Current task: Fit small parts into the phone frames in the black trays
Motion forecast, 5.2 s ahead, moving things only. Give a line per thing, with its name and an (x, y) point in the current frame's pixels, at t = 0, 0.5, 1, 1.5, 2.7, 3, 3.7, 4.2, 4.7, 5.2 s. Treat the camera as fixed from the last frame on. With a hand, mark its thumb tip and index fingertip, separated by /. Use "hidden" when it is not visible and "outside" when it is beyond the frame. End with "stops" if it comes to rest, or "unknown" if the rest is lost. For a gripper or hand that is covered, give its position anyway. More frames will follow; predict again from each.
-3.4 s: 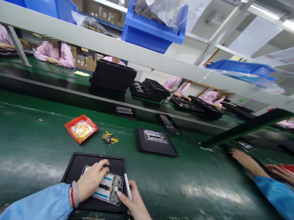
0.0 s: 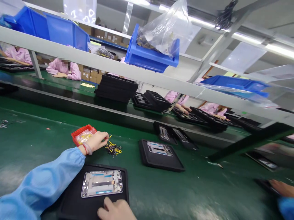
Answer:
silver tweezers: hidden (100, 149) (90, 148) (96, 136) (94, 138) (101, 134) (105, 139) (107, 155) (115, 165) (116, 170)
small flex cable strip: (109, 137) (99, 145) (88, 141) (87, 135) (86, 137) (89, 140) (96, 147) (101, 153) (111, 161) (110, 159)
left hand: (107, 140)/(107, 142) (96, 147)/(101, 143) (89, 142)/(92, 141) (83, 141)/(88, 138) (85, 143)/(89, 142) (82, 141)/(86, 137) (84, 139)/(87, 137) (102, 154)/(101, 152) (113, 164)/(111, 162) (112, 161)/(110, 160)
right hand: (96, 217)/(99, 210) (102, 143)/(99, 143) (92, 140)/(88, 141) (97, 136)/(93, 136) (89, 140)/(90, 142) (94, 135)/(95, 137) (98, 139)/(98, 143) (104, 152)/(100, 161) (113, 163)/(107, 170) (110, 168)/(107, 174)

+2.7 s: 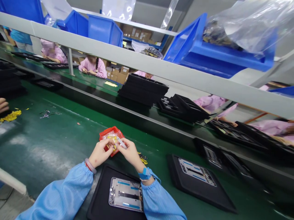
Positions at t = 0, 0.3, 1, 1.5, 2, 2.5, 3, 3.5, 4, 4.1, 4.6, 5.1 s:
silver tweezers: (121, 143) (130, 141) (134, 148) (137, 168) (147, 183) (147, 188) hidden hidden hidden hidden (154, 190) (140, 202)
small flex cable strip: (113, 141) (116, 144) (124, 155) (131, 164) (143, 178) (143, 175) (138, 173) (131, 172) (130, 177) (128, 179) hidden hidden
left hand: (111, 146)/(115, 146) (108, 143)/(111, 140) (110, 142)/(113, 140) (133, 166)/(129, 162) (148, 184)/(141, 177) (147, 180)/(141, 175) (142, 178)/(135, 173) (138, 179)/(129, 175) (133, 178)/(125, 177) (133, 180)/(124, 178) (126, 192)/(128, 196) (129, 198)/(134, 202)
right hand: (116, 145)/(116, 147) (122, 141)/(122, 143) (128, 148)/(125, 150) (136, 165)/(128, 172) (148, 182)/(135, 185) (143, 187)/(135, 189) (135, 217)/(134, 197) (133, 214)/(135, 180) (127, 217)/(133, 183) outside/(132, 187) (143, 197)/(141, 194) (138, 203)/(135, 202)

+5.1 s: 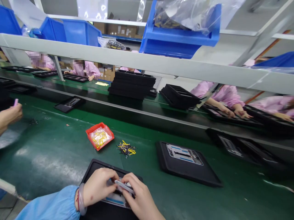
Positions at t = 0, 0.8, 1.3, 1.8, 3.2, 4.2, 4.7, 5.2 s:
silver tweezers: (124, 186) (138, 165) (140, 170) (140, 172) (138, 178) (138, 176) (137, 178) (155, 173)
left hand: (115, 185)/(119, 188) (113, 183)/(115, 187) (117, 186)/(120, 190) (120, 177)/(121, 184) (123, 186)/(121, 184) (122, 180)/(121, 184) (122, 180)/(121, 184) (119, 179)/(122, 183)
right hand: (122, 188)/(119, 188) (132, 168)/(132, 176) (140, 162)/(135, 172) (130, 174)/(132, 174) (130, 178)/(129, 181) (131, 177)/(129, 179) (131, 178)/(128, 179) (142, 171)/(141, 171)

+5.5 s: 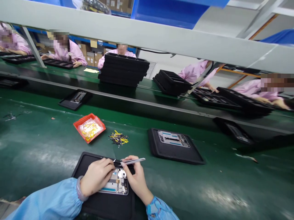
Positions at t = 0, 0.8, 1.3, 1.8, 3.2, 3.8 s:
silver tweezers: (132, 161) (128, 163) (127, 164) (128, 164) (133, 169) (123, 176)
right hand: (123, 162)/(124, 161) (118, 164)/(122, 163) (116, 165)/(115, 167) (117, 165)/(117, 168) (121, 167)/(121, 169) (118, 172)/(113, 168)

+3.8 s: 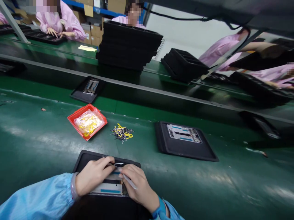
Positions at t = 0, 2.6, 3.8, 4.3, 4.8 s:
black tray with phone frame: (108, 185) (151, 120) (165, 108) stops
black tray with phone frame: (187, 140) (187, 140) (186, 155) (150, 164) (94, 177)
silver tweezers: (129, 180) (174, 141) (161, 157) (148, 150) (133, 142)
left hand: (110, 166)/(113, 169) (96, 152)/(103, 144) (105, 152)/(110, 148) (118, 132)/(117, 133) (113, 132)/(113, 134)
right hand: (123, 175)/(117, 171) (167, 118)/(170, 132) (165, 166)/(160, 162) unknown

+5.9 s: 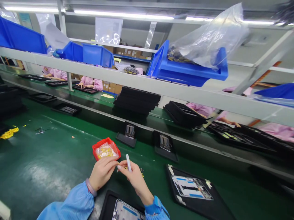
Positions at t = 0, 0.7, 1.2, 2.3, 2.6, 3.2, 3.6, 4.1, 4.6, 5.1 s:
silver tweezers: (129, 164) (126, 167) (124, 168) (119, 163) (113, 144) (158, 186) (169, 215) outside outside outside
left hand: (114, 164)/(118, 164) (103, 152)/(107, 152) (114, 165)/(118, 164) (110, 158)/(113, 159) (99, 147)/(102, 149) (125, 208)/(129, 215) outside outside outside outside
right hand: (116, 165)/(118, 167) (120, 164)/(117, 166) (124, 168)/(120, 162) (121, 159)/(119, 160) (113, 147)/(112, 149) (163, 174)/(152, 187) (178, 208)/(162, 212) (163, 217)/(166, 212) outside/(168, 218) outside/(168, 218)

